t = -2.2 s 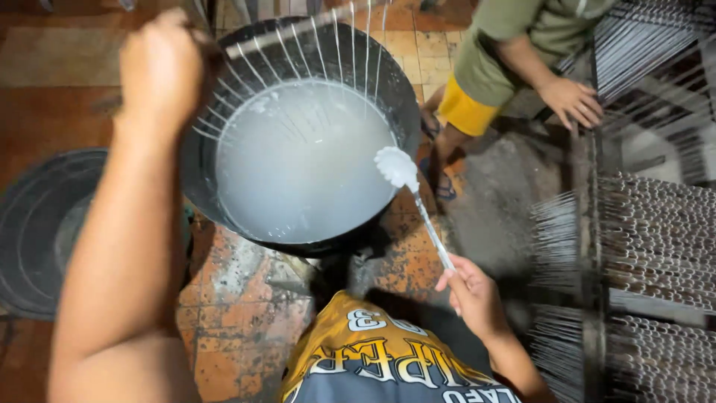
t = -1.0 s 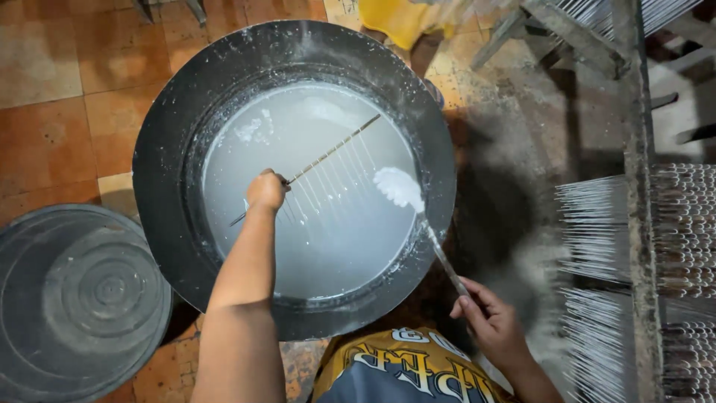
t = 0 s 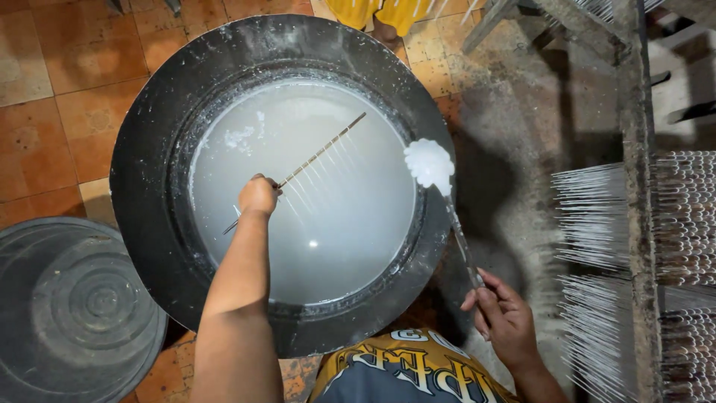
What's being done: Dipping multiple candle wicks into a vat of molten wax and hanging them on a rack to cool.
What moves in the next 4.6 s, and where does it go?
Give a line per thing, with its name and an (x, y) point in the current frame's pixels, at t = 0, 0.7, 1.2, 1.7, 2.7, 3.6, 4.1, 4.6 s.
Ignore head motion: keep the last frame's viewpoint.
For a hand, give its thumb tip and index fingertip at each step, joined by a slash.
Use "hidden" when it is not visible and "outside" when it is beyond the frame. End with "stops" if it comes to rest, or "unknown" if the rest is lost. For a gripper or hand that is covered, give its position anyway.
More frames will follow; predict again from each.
dark rod with hanging candle wicks: (295, 174) (298, 178) (294, 171) (280, 182) (278, 305) (261, 391) (282, 398) (315, 243)
wax-coated scalloped ladle: (453, 216) (464, 223) (473, 226) (554, 203) outside outside outside outside
left hand: (281, 191)/(277, 190) (283, 196)/(279, 195) (281, 188)/(275, 187) (258, 199)/(246, 201) (163, 375)/(133, 362) outside outside unknown
right hand: (483, 294)/(476, 272) (469, 316)/(469, 288) (478, 314)/(482, 270) (554, 274)/(525, 253) outside/(668, 103) outside outside outside

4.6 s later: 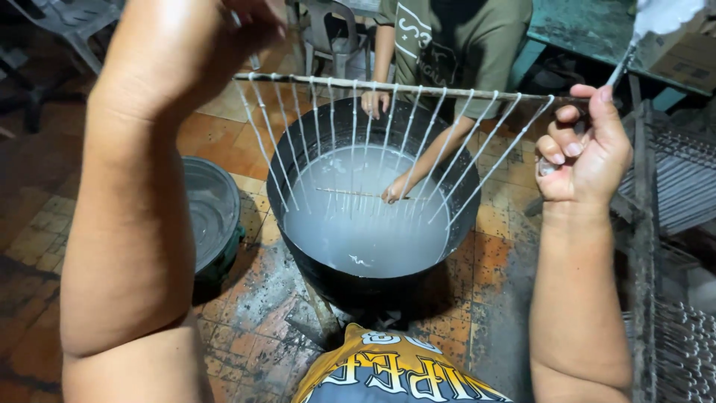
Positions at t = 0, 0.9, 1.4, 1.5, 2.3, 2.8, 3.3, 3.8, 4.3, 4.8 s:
dark rod with hanging candle wicks: (408, 90) (392, 99) (394, 111) (392, 111) (377, 185) (368, 197) (368, 204) (365, 205) (364, 202) (370, 161)
wax-coated scalloped ladle: (622, 65) (618, 80) (606, 91) (603, 92) (573, 231) (543, 276) (541, 302) (539, 313) (537, 307) (545, 274)
left hand: (277, 32)/(276, 38) (344, 99)/(335, 80) (354, 104)/(347, 101) (356, 107)/(345, 104) (348, 180)/(344, 182) (352, 195)/(352, 198) (354, 203)/(354, 206) (354, 203)/(353, 206) (347, 200)/(350, 204) (350, 162)/(346, 161)
right hand: (605, 90)/(580, 94) (606, 100)/(578, 106) (592, 116)/(565, 118) (588, 117)/(562, 118) (523, 278)/(543, 260) (498, 324)/(507, 307) (491, 345)/(507, 332) (493, 350)/(508, 339) (489, 350)/(505, 338) (494, 327)/(514, 302)

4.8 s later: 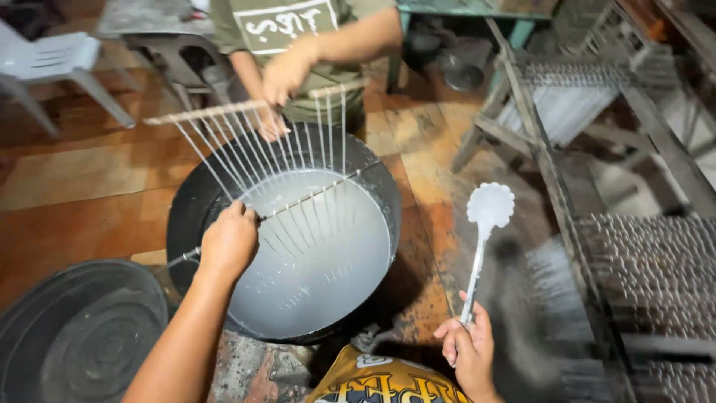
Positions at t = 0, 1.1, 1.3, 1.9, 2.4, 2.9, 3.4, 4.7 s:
dark rod with hanging candle wicks: (274, 213) (239, 159) (237, 159) (233, 154) (247, 158) (273, 229) (288, 230) (292, 241)
wax-coated scalloped ladle: (479, 257) (481, 251) (480, 251) (481, 247) (481, 247) (477, 243) (492, 259) (513, 291)
left hand: (253, 224)/(249, 224) (196, 165)/(186, 172) (195, 165)/(186, 172) (193, 163)/(182, 171) (205, 166)/(195, 177) (247, 225)/(245, 236) (269, 230)/(270, 236) (277, 241)/(277, 246)
right hand: (454, 328)/(462, 295) (460, 321)/(465, 290) (458, 320)/(465, 290) (457, 317)/(464, 289) (455, 321)/(463, 292) (450, 316)/(459, 289) (453, 320)/(469, 297) (464, 342)/(486, 328)

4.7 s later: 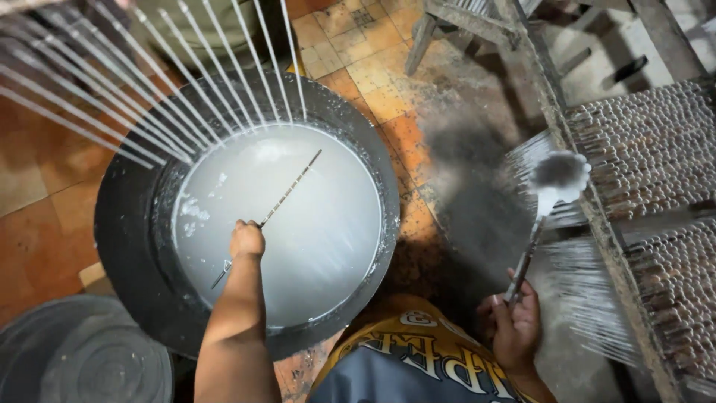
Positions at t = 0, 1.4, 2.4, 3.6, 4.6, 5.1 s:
dark rod with hanging candle wicks: (267, 218) (217, 252) (196, 237) (273, 226) (272, 220) (272, 228)
wax-coated scalloped ladle: (537, 229) (538, 177) (501, 202) (506, 216) (496, 237) (487, 218)
left hand: (251, 225)/(252, 229) (151, 302)/(150, 315) (131, 286)/(137, 291) (252, 241)/(256, 241) (257, 232)/(261, 232) (257, 238)/(262, 236)
right hand: (498, 295)/(513, 271) (505, 266)/(498, 239) (495, 293)/(480, 284) (496, 305)/(484, 295) (483, 316)/(475, 302) (476, 304)/(467, 289)

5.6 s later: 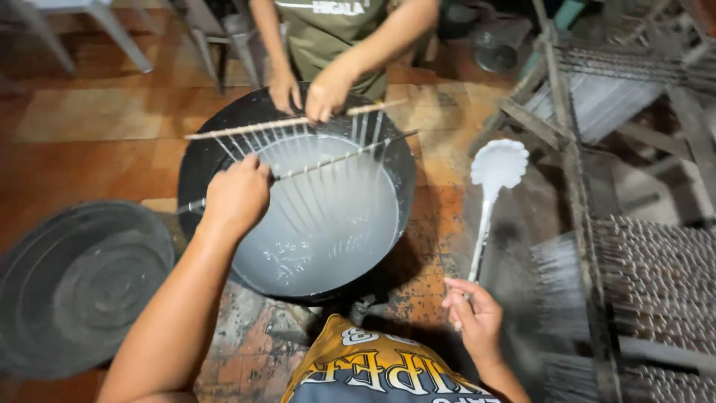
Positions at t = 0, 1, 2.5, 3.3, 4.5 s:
dark rod with hanging candle wicks: (295, 174) (279, 149) (270, 138) (304, 144) (296, 147)
wax-coated scalloped ladle: (484, 224) (528, 173) (470, 72) (482, 77) (492, 77)
left hand: (265, 178)/(260, 179) (225, 160)/(228, 161) (376, 186)/(385, 130) (174, 166)/(182, 152) (253, 156)/(245, 155)
right hand: (455, 296)/(449, 281) (480, 255)/(474, 238) (458, 112)/(433, 117) (477, 110)/(453, 116) (490, 111)/(469, 121)

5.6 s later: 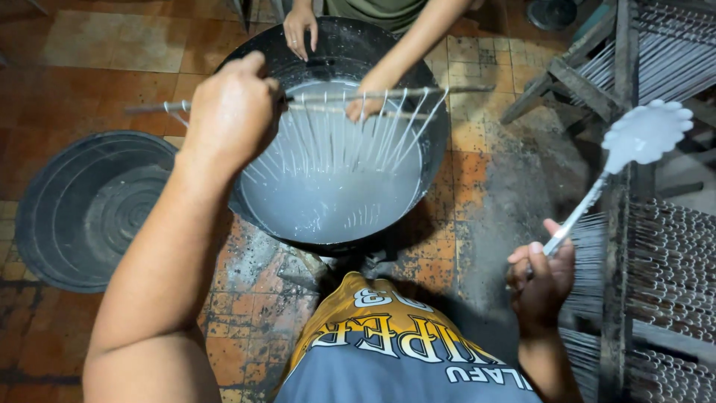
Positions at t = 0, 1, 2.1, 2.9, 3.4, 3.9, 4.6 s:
dark rod with hanging candle wicks: (309, 98) (334, 162) (330, 157) (308, 59) (303, 26) (292, 18) (294, 28)
wax-coated scalloped ladle: (599, 185) (519, 209) (532, 227) (523, 194) (532, 194) (534, 193) (531, 188)
left hand: (271, 83)/(257, 94) (325, 166)/(320, 166) (323, 161)/(320, 161) (261, 62)/(265, 68) (248, 27)/(251, 29) (263, 32)/(234, 20) (262, 36)/(246, 35)
right hand: (534, 246)/(547, 224) (476, 268)/(484, 252) (479, 278)/(488, 265) (487, 257)/(491, 238) (494, 258)/(498, 239) (495, 259)/(500, 238) (493, 255)/(496, 234)

